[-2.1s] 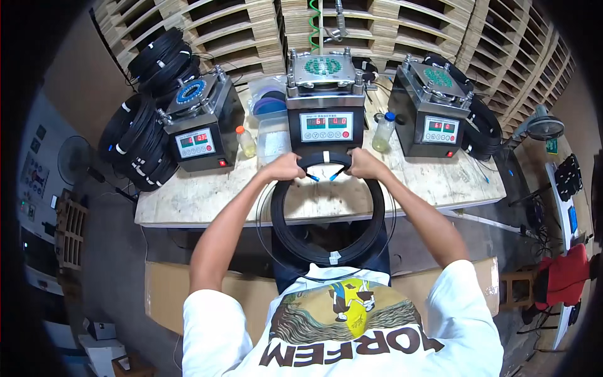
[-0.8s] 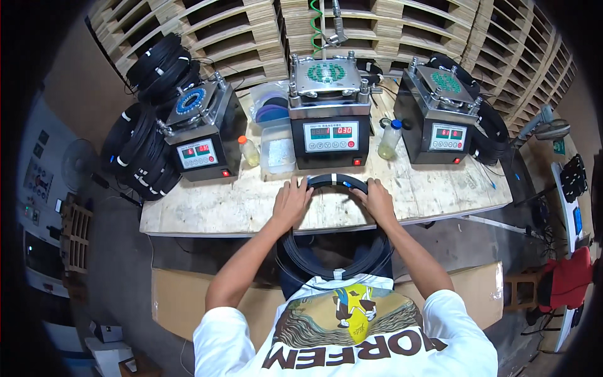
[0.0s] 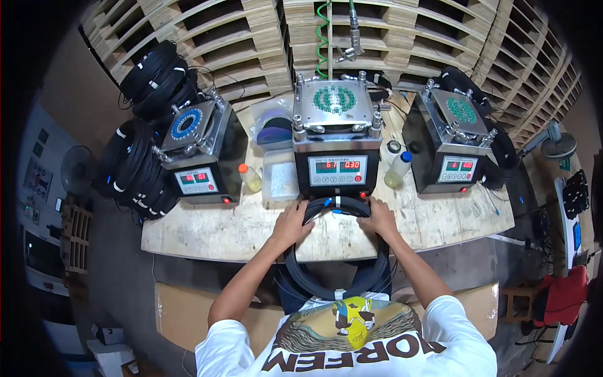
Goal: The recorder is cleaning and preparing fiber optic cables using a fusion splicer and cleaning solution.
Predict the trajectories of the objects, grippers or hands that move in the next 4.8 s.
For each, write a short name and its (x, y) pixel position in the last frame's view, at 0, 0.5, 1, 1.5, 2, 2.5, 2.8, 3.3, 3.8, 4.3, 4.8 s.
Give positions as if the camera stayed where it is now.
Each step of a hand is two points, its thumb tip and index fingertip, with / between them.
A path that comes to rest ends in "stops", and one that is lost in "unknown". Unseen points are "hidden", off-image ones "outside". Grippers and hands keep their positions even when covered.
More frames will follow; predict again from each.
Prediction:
square metal polishing plate with green holders: (334, 101) (338, 100) (320, 70) (299, 73) (298, 69) (298, 67) (296, 68) (299, 68) stops
metal air gun on green hose: (353, 49) (353, 49) (353, 49) (353, 49) (354, 48) (359, 62) (360, 86) (372, 90) (359, 86) (334, 65) (361, 52)
left hand: (316, 220)/(307, 201) (302, 94)/(304, 98) (301, 95)/(299, 86) (289, 99)/(285, 104) (290, 101)/(287, 111) (287, 88)/(289, 102) (287, 89)/(291, 98) (286, 93)/(292, 97) (291, 99)/(290, 94) (296, 96)/(295, 93) (294, 98)/(294, 96)
right hand: (361, 219)/(372, 200) (375, 89)/(377, 101) (351, 47)/(347, 56) (309, 39)/(308, 47) (351, 50)/(361, 35) (348, 60)/(343, 55) (354, 83)/(347, 76) (367, 79)/(368, 74) (351, 81)/(349, 73) (328, 56)/(330, 46) (361, 37)/(363, 30)

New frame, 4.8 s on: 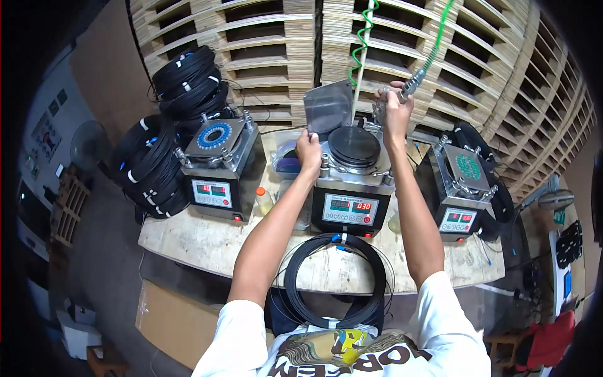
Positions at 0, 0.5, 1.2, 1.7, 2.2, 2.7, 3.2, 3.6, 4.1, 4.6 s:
metal air gun on green hose: (389, 104) (407, 131) (425, 150) (422, 152) (393, 149) (399, 143) (403, 126) (422, 145) (432, 144) (389, 89)
round black polishing pad: (354, 144) (354, 144) (361, 145) (358, 130) (326, 111) (333, 113) (331, 112) (358, 131) (358, 144) (352, 143)
left hand: (318, 134)/(318, 131) (318, 132)/(316, 127) (350, 153)/(363, 141) (354, 147)/(367, 132) (339, 125)/(336, 120) (335, 124)/(332, 119) (338, 126)/(336, 118) (350, 142)/(353, 135) (367, 155)/(362, 146) (309, 120)/(299, 116)
right hand: (391, 90)/(394, 83) (399, 118)/(402, 111) (415, 138)/(416, 128) (407, 140)/(408, 128) (385, 137)/(386, 128) (393, 134)/(395, 125) (397, 109)/(402, 98) (416, 134)/(419, 123) (422, 132)/(422, 123) (378, 83)/(385, 88)

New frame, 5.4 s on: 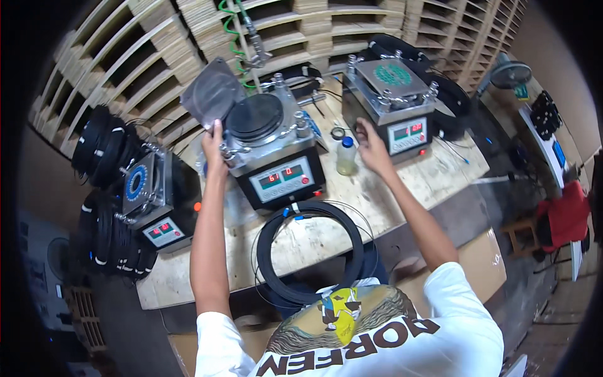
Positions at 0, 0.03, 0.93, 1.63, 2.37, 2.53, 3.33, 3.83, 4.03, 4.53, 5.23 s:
square metal polishing plate with green holders: (213, 92) (215, 91) (220, 93) (222, 93) (223, 91) (219, 94) (218, 94) (219, 97) (229, 99) (251, 98) (264, 114)
plastic bottle with blue cap: (346, 156) (346, 156) (284, 100) (269, 88) (290, 88) (311, 96) (354, 155) (351, 162) stops
left hand: (226, 115)/(232, 116) (226, 115)/(232, 117) (231, 118)/(233, 119) (234, 118)/(236, 120) (233, 119)/(235, 120) (228, 120)/(232, 123) (227, 122)/(230, 124) (230, 122)/(225, 130) (231, 120)/(226, 114) (232, 116)/(221, 104) (242, 131)/(234, 119)
right hand: (364, 135)/(363, 111) (364, 147)/(366, 120) (305, 106)/(290, 87) (282, 92)/(274, 77) (294, 99)/(297, 78) (314, 99)/(313, 80) (348, 135)/(361, 115) (208, 66)/(215, 74) (239, 60)/(250, 71) (285, 87)/(284, 71) (294, 107)/(296, 93)

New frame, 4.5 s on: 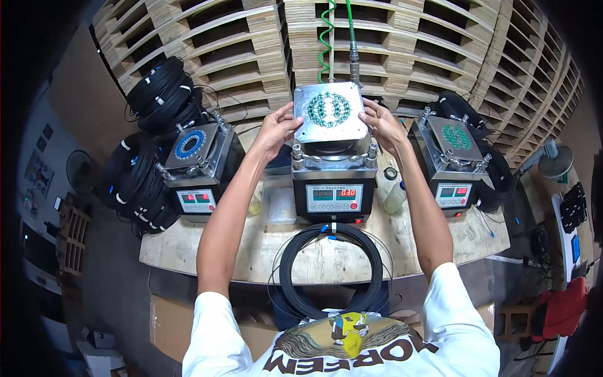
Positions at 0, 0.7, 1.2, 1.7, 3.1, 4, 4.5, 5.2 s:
black fiber cable coil with blue connectors: (331, 272) (331, 272) (331, 272) (331, 270) (332, 270) (240, 261) (166, 180) (175, 180)
square metal polishing plate with green holders: (329, 111) (333, 130) stops
left hand: (305, 120)/(295, 105) (307, 138)/(300, 124) (285, 160)/(282, 154) (299, 253)/(289, 236) (299, 249)/(292, 233) (210, 256)/(203, 241) (155, 159)/(152, 151) (168, 155)/(173, 153)
right hand: (360, 113)/(360, 97) (360, 133)/(363, 121) (382, 149)/(383, 146) (365, 252)/(375, 237) (366, 247)/(372, 237) (273, 218)/(275, 196) (205, 143)/(220, 141) (219, 145)/(232, 143)

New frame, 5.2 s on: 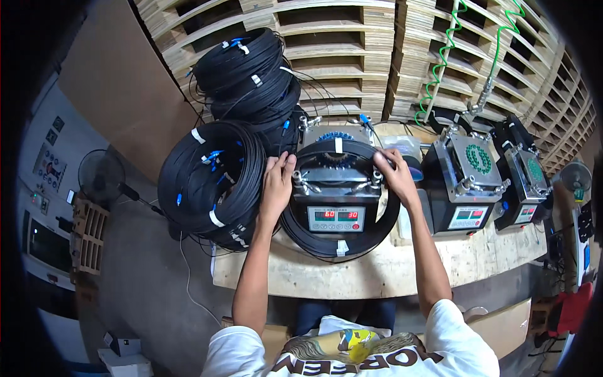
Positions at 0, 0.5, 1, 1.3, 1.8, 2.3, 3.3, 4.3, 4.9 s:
left hand: (296, 158)/(288, 153) (293, 121)/(293, 115) (288, 95)/(292, 77) (299, 88)/(306, 76) (325, 126)/(327, 120) (324, 128)/(327, 125) (324, 127)/(325, 122) (322, 128)/(326, 122) (334, 126)/(336, 122)
right hand: (379, 155)/(379, 152) (397, 132)/(387, 124) (376, 99)/(370, 83) (361, 98)/(351, 89) (357, 127)/(353, 124) (350, 127)/(351, 122) (354, 126)/(353, 125) (348, 133)/(342, 127) (359, 136)/(353, 125)

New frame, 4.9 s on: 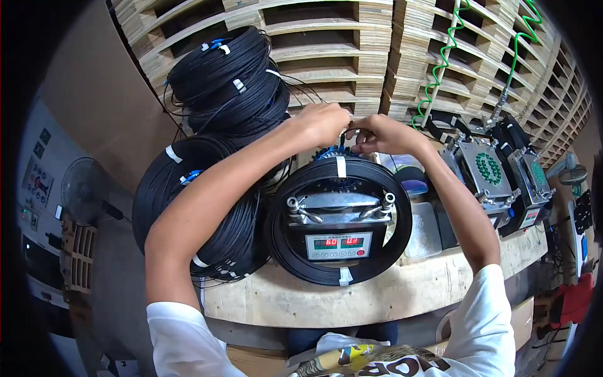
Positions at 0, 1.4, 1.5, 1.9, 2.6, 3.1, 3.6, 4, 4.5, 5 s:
left hand: (331, 138)/(332, 133) (334, 115)/(339, 127) (331, 114)/(335, 127) (332, 112)/(337, 126) (325, 106)/(325, 113) (319, 113)/(318, 121) (303, 114)/(300, 122) (295, 114)/(296, 121) (298, 99)/(293, 88) (328, 220)/(309, 213)
right hand: (360, 149)/(352, 136) (377, 117)/(376, 116) (380, 117)/(376, 112) (373, 119)/(371, 123) (367, 137)/(382, 108) (366, 139)/(384, 110) (370, 138)/(387, 114) (366, 136)/(383, 115) (375, 133)/(390, 113) (399, 199)/(396, 184)

